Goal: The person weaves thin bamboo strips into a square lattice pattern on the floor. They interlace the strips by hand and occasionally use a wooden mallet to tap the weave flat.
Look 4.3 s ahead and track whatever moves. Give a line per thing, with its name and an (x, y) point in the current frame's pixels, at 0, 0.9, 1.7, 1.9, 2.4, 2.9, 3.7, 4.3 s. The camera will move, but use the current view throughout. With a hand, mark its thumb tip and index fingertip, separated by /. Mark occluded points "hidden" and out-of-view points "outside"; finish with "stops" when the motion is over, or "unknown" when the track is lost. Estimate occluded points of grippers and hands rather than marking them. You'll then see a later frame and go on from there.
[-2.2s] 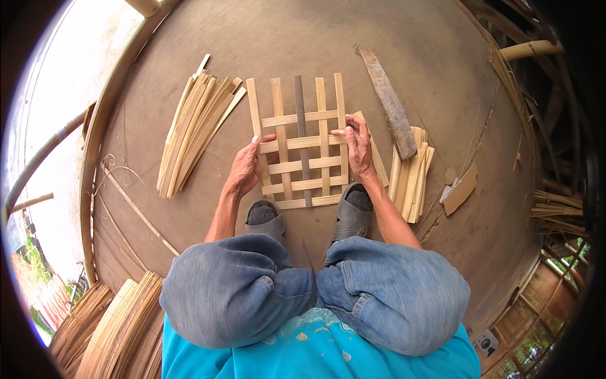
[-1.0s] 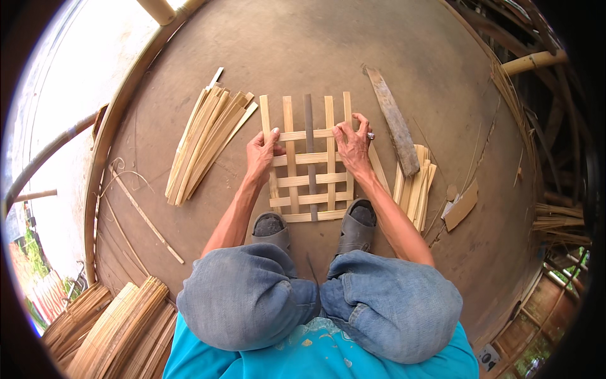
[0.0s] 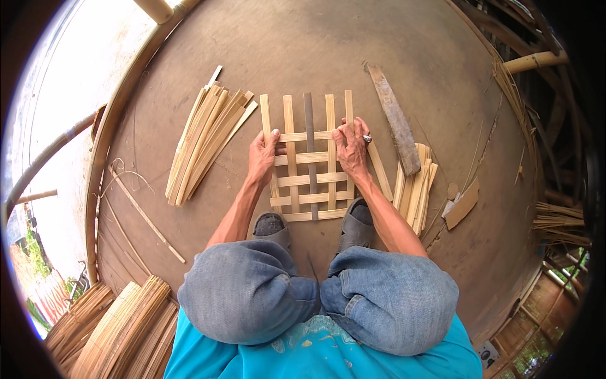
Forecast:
flat bamboo strip: (377, 163) (379, 163) (359, 141) (351, 132) (333, 110) (346, 172) (350, 197) (350, 170)
left hand: (277, 130)/(280, 134) (264, 145)/(262, 137) (263, 142)/(263, 137) (262, 144)/(263, 139) (266, 114)/(258, 109) (260, 133)/(258, 127) (261, 152)/(265, 143) (260, 153)/(265, 143)
right hand: (333, 131)/(338, 131) (377, 174)/(383, 164) (358, 139)/(354, 139) (354, 131)/(350, 130) (340, 122)/(338, 110) (350, 173)/(350, 165) (354, 196)/(353, 194) (352, 170)/(352, 167)

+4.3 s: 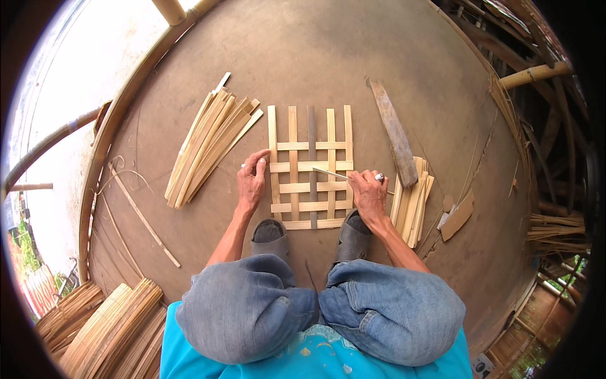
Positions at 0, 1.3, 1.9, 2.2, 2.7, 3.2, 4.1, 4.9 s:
flat bamboo strip: (350, 179) (318, 121) (318, 120) (318, 119) (315, 122) (312, 124) (367, 185) (367, 185)
flat bamboo strip: hidden hidden hidden hidden hidden hidden (415, 207) (427, 215)
left hand: (261, 161)/(267, 152) (296, 134)/(281, 124) (298, 132)/(296, 133) (297, 128)/(296, 131) (291, 143)/(291, 128) (285, 145)/(289, 128) (280, 145)/(285, 127) (277, 145)/(281, 127)
right hand: (350, 180)/(351, 177) (320, 125)/(317, 111) (319, 125)/(317, 111) (318, 125)/(316, 110) (309, 129)/(311, 104) (304, 126)/(309, 116) (414, 208)/(419, 208) (432, 211)/(431, 213)

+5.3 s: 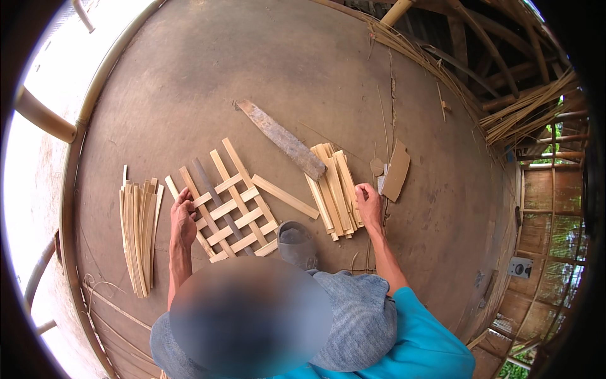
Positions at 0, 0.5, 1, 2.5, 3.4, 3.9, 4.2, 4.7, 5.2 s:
flat bamboo strip: (352, 190) (370, 180) (371, 181) (233, 170) (207, 172) (208, 171) (209, 173) (206, 174) (203, 170)
left hand: (191, 205)/(190, 186) (192, 204)/(190, 186) (193, 202)/(191, 185) (200, 200)/(196, 182) (197, 205)/(196, 188) (169, 195)/(165, 183) (178, 191)/(174, 182) (210, 179)/(200, 167) (217, 163)/(212, 153)
right hand: (355, 187)/(356, 190) (367, 183)/(371, 183) (370, 179)/(371, 179) (246, 172)/(241, 163) (208, 172)/(206, 168) (207, 171)/(205, 168) (207, 172)/(204, 170) (233, 160)/(231, 156) (225, 181)/(229, 166)

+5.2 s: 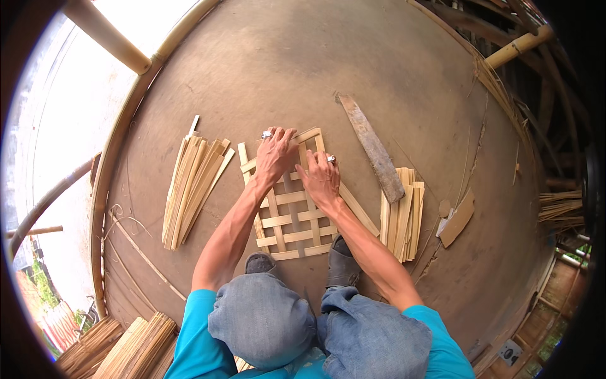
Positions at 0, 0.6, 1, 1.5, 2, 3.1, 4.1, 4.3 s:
left hand: (298, 147)/(296, 135) (293, 137)/(292, 129) (292, 145)/(291, 132) (293, 146)/(291, 130) (294, 147)/(292, 131) (298, 150)/(299, 134) (255, 174)/(260, 159) (257, 177)/(259, 161)
right hand: (300, 168)/(308, 154) (300, 166)/(310, 154) (310, 155)/(316, 137) (317, 153)/(320, 131) (319, 153)/(321, 132) (320, 151)/(323, 129) (318, 156)/(319, 149) (317, 158)/(319, 152)

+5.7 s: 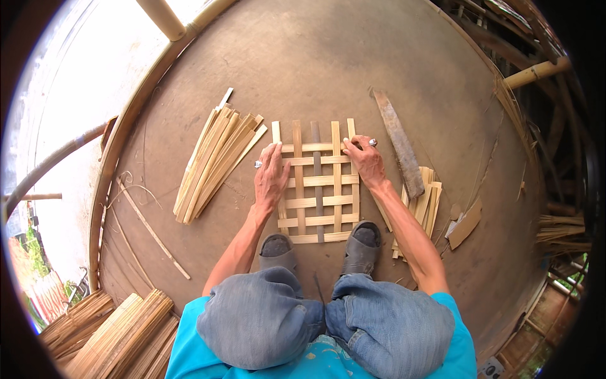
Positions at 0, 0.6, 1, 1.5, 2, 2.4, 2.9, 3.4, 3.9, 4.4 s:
left hand: (288, 164)/(281, 144) (289, 168)/(278, 146) (295, 174)/(289, 156) (298, 179)/(288, 160) (298, 180)/(289, 161) (301, 180)/(292, 156) (308, 183)/(296, 156) (310, 184)/(296, 161) (310, 186)/(307, 162) (310, 184)/(308, 161)
right hand: (346, 152)/(346, 141) (346, 151)/(344, 142) (332, 171)/(342, 154) (329, 171)/(341, 159) (329, 170)/(342, 161) (327, 173)/(339, 153) (312, 180)/(324, 160) (312, 179)/(325, 163) (312, 178)/(325, 164) (332, 174)/(345, 154)

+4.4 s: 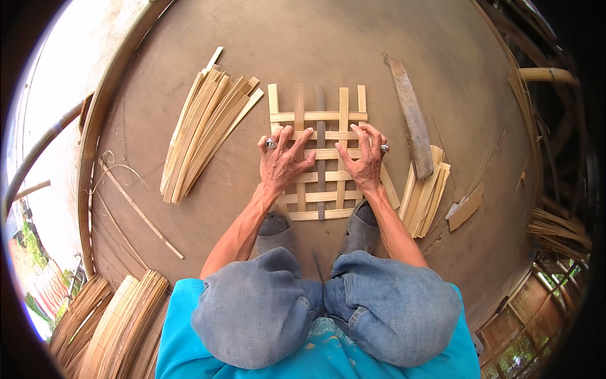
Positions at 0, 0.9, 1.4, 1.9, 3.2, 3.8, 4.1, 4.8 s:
left hand: (310, 156)/(310, 131) (275, 154)/(275, 141) (310, 184)/(289, 146) (308, 184)/(289, 150) (308, 185)/(290, 152) (309, 185)/(291, 152) (308, 184)/(290, 152) (270, 182)/(259, 159)
right hand: (335, 146)/(352, 126) (347, 163)/(351, 150) (313, 173)/(327, 146) (310, 177)/(325, 149) (339, 154)/(345, 155) (340, 152)/(346, 155) (340, 153)/(346, 154) (394, 169)/(395, 163)

